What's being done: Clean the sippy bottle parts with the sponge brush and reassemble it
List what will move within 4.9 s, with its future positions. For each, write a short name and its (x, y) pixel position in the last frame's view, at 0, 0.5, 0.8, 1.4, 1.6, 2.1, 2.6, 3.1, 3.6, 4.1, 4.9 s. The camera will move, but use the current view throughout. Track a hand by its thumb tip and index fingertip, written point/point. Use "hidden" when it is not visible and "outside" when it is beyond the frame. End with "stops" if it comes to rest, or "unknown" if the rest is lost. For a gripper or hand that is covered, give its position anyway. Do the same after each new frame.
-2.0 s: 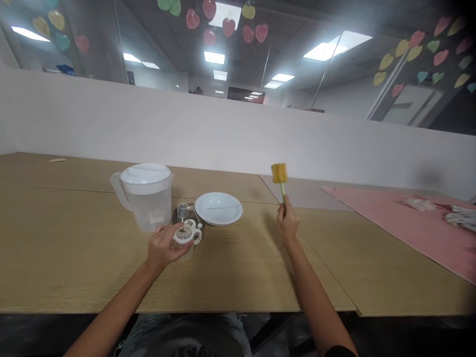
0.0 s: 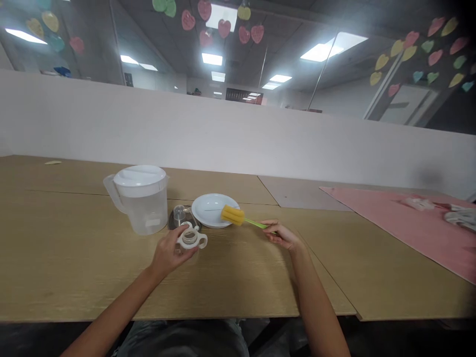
yellow sponge brush with green handle: (247, 221) (244, 215) (245, 212) (242, 212) (246, 211) (255, 217) (248, 230) (250, 229) (254, 227) (246, 229) (234, 214)
clear sippy bottle with white handles: (190, 243) (210, 237) stops
clear straw insert with round top: hidden hidden hidden hidden hidden hidden hidden hidden (186, 206) (195, 199) (203, 212)
left hand: (193, 245)/(188, 226) (198, 224)/(196, 211) (182, 220)/(186, 216) (188, 211)/(192, 211) (187, 216)/(190, 216) (193, 217)/(196, 218) (195, 217)/(195, 217) (194, 216)/(192, 222) (189, 211)/(187, 212) (190, 203)/(190, 200) (203, 212)/(206, 212)
right hand: (263, 231)/(254, 223) (263, 228)/(255, 220) (263, 227)/(255, 218) (259, 228)/(254, 220) (262, 225)/(258, 219) (261, 224)/(258, 222) (250, 237)/(256, 242) (253, 237)/(258, 243) (251, 232)/(261, 242) (249, 211)/(250, 220) (237, 188)/(236, 195)

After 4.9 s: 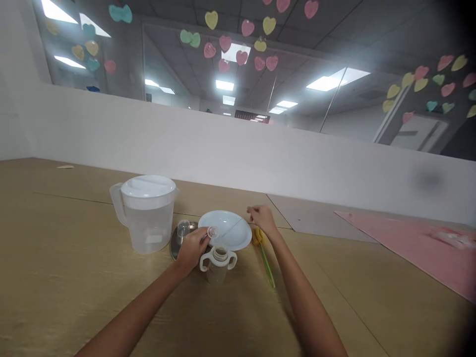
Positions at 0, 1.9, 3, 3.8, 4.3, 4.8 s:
thin wire straw brush: (234, 225) (224, 232) (221, 235) hidden hidden hidden
left hand: (211, 233)/(214, 233) (215, 240)/(214, 247) (214, 241)/(216, 245) (215, 241)/(217, 242) (212, 238)/(215, 241) (214, 238)/(219, 238)
right hand: (250, 207)/(249, 215) (230, 222)/(231, 234) (221, 226)/(224, 237) (210, 229)/(215, 240) (208, 233)/(215, 244) (210, 227)/(216, 237)

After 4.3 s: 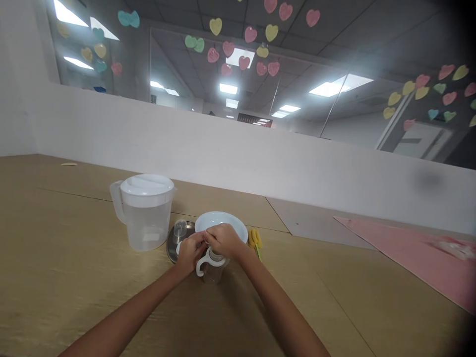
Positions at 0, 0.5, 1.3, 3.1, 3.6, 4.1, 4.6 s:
clear sippy bottle with white handles: (213, 265) (213, 265) (213, 265) (213, 265) (213, 265) (223, 271) (222, 271)
left hand: (208, 237)/(211, 240) (209, 237)/(214, 238) (214, 242)/(216, 246) (213, 245)/(216, 246) (212, 241)/(213, 247) (218, 276)/(221, 250) (221, 275)/(224, 251)
right hand: (204, 232)/(211, 243) (205, 226)/(211, 236) (264, 206)/(249, 219) (291, 251)/(256, 223) (209, 236)/(209, 236) (222, 240)/(220, 239) (215, 248)/(213, 247)

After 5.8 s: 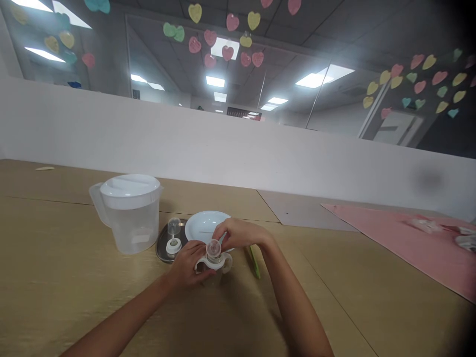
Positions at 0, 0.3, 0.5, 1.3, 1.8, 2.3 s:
white collar with nipple: (173, 245) (173, 245) (173, 240) (171, 219) (192, 234) (205, 222)
left hand: (213, 269)/(215, 249) (211, 272)/(214, 247) (185, 235)/(192, 231) (170, 226)/(173, 227) (183, 241)/(189, 241) (191, 234)/(197, 235)
right hand: (219, 251)/(212, 250) (224, 246)/(212, 245) (225, 238)/(212, 233) (215, 230)/(208, 224) (192, 244)/(182, 227) (204, 233)/(200, 212)

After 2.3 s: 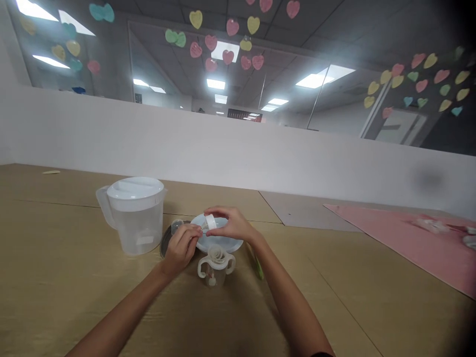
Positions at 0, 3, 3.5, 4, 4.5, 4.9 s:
white collar with nipple: (209, 223) (210, 241) (211, 242) (209, 239) (216, 227) (224, 248)
left hand: (195, 235)/(201, 236) (197, 250)/(201, 251) (198, 251)/(201, 250) (196, 247)/(199, 247) (197, 247)/(196, 232) (217, 268)/(214, 238)

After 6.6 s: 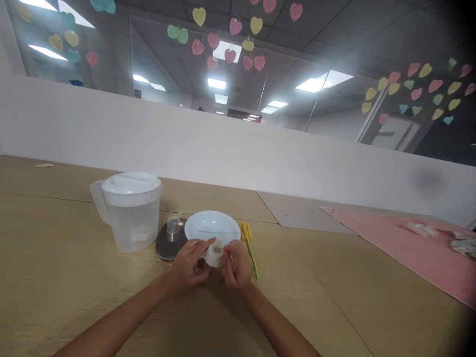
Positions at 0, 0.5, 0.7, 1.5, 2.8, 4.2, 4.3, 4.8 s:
clear dome cap: (173, 228) (173, 228) (173, 228) (173, 228) (180, 228) (218, 248) stops
left hand: (211, 266)/(216, 238) (210, 266)/(216, 242) (210, 267)/(215, 240) (207, 268)/(210, 242) (180, 228)/(181, 221) (208, 264)/(202, 231) (212, 272)/(210, 235) (215, 264)/(214, 242)
right hand: (228, 256)/(224, 252) (220, 268)/(215, 263) (222, 258)/(227, 234) (214, 256)/(217, 238) (210, 257)/(216, 244) (219, 262)/(231, 240) (219, 259)/(229, 234) (216, 255)/(220, 235)

